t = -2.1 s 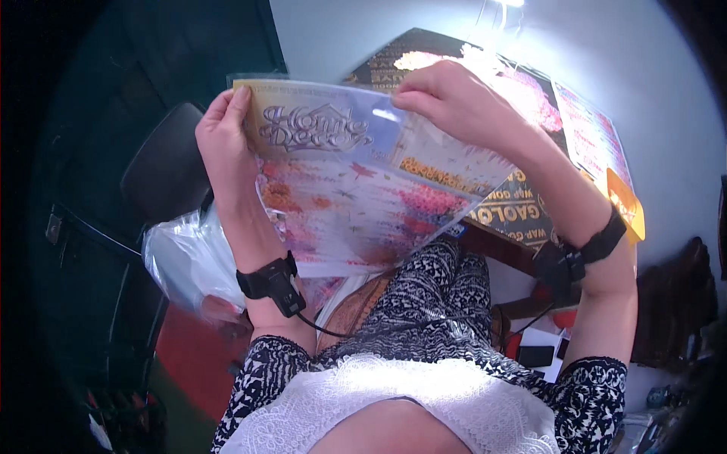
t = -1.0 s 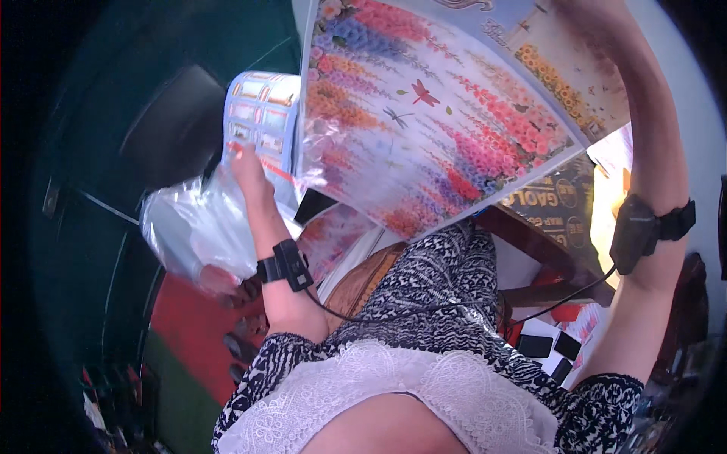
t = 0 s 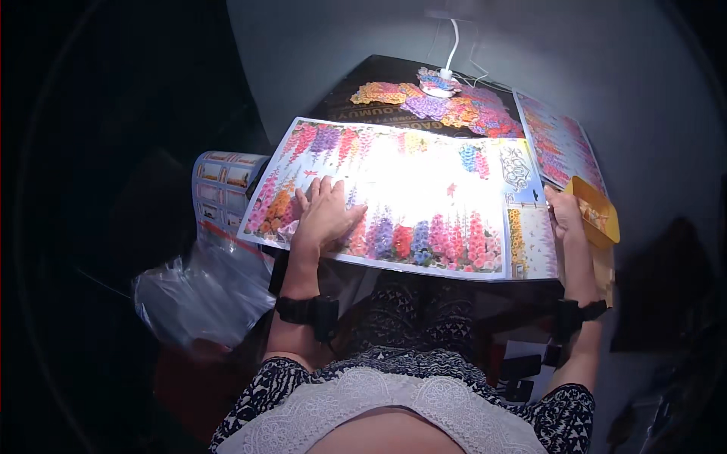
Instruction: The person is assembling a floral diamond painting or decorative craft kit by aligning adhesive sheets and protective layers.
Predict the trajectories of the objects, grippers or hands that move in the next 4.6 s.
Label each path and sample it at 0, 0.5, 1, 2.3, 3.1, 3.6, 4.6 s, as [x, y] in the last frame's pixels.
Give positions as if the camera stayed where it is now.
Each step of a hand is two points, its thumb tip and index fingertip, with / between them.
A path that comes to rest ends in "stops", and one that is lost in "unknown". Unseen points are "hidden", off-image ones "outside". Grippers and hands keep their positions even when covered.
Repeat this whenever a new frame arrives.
floral sticker pack in clear sleeve: [400, 199] [464, 127] [515, 130] [490, 140] [413, 127] [403, 124] [402, 117]
left hand: [365, 207]/[341, 180] [386, 131]/[357, 103] [535, 180]/[545, 146] [529, 174]/[522, 135] [238, 118]/[235, 124] [248, 111]/[246, 116] [247, 97]/[246, 100]
right hand: [546, 190]/[542, 196] [572, 187]/[575, 170] [570, 204]/[576, 182] [596, 227]/[595, 213] [559, 204]/[558, 198] [551, 202]/[551, 189] [557, 194]/[556, 182]

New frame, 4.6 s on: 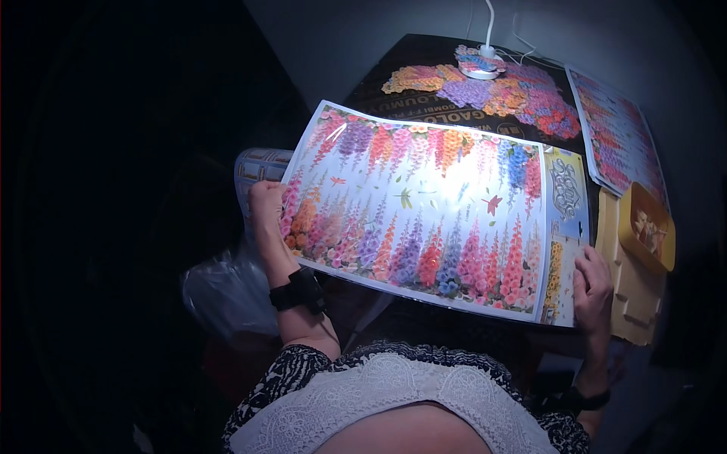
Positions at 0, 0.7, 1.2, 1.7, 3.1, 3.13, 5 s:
floral sticker pack in clear sleeve: [432, 213] [490, 191] [507, 197] [532, 199] [593, 194] [593, 189] [552, 212]
left hand: [282, 186]/[283, 186] [308, 162]/[299, 156] [399, 169]/[390, 151] [557, 279]/[580, 233] [597, 219]/[611, 200] [598, 208]/[607, 189] [569, 294]/[592, 257]
right hand: [582, 273]/[582, 259] [596, 254]/[602, 237] [582, 252]/[593, 225] [602, 260]/[609, 242] [633, 240]/[631, 219] [631, 236]/[630, 215] [611, 177]/[611, 182]

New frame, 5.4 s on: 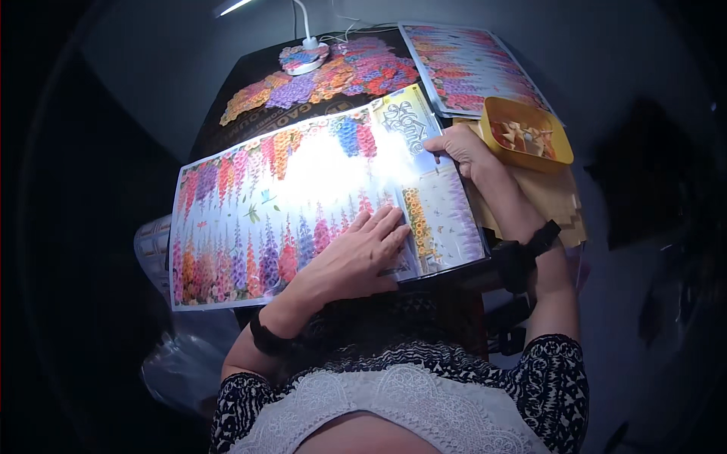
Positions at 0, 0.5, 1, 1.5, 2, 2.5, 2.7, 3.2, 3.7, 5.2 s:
floral sticker pack in clear sleeve: [320, 202] [315, 215] [295, 213] [285, 232] [285, 244] [284, 217] [285, 209] [301, 188] [305, 196] [291, 135]
left hand: [392, 280]/[404, 226] [261, 209]/[256, 191] [160, 260]/[159, 256] [164, 291]/[154, 295] [176, 308]/[181, 312] [173, 283]/[172, 281] [166, 276]/[169, 278] [152, 196]/[154, 198] [215, 213]/[217, 219] [208, 115]/[207, 107]
right hand: [423, 145]/[422, 144] [440, 156]/[434, 153] [430, 150]/[423, 144] [437, 158]/[430, 153] [441, 162]/[433, 157] [431, 151]/[423, 146] [436, 145]/[428, 139] [428, 138]/[423, 137] [437, 145]/[429, 141] [435, 118]/[428, 115]

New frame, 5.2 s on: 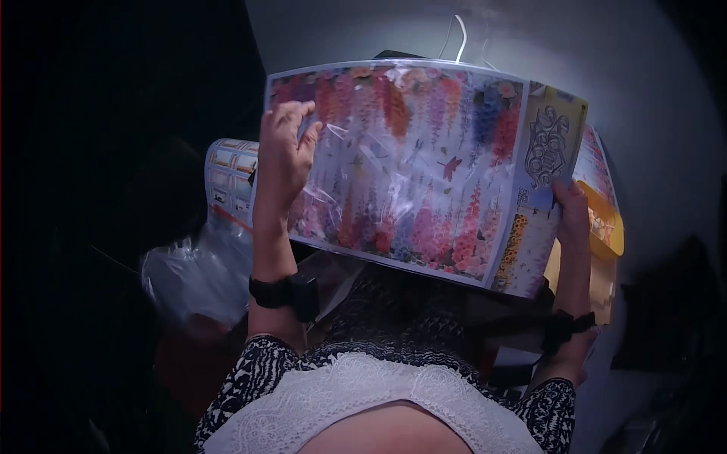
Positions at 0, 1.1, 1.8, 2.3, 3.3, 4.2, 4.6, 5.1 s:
floral sticker pack in clear sleeve: [418, 170] [415, 88] [379, 181] [392, 203] [383, 208] [402, 210] stops
left hand: [317, 126]/[313, 109] [363, 56]/[361, 59] [351, 159]/[351, 159] [370, 196]/[370, 196] [373, 206]/[359, 207] [426, 99]/[427, 105] [562, 121]/[560, 126] [597, 164]/[594, 170]
right hand: [554, 181]/[549, 169] [548, 155]/[539, 154] [562, 182]/[550, 180] [546, 196]/[538, 198] [543, 197]/[537, 200] [555, 193]/[550, 192] [567, 197]/[563, 197] [594, 213]/[590, 218]

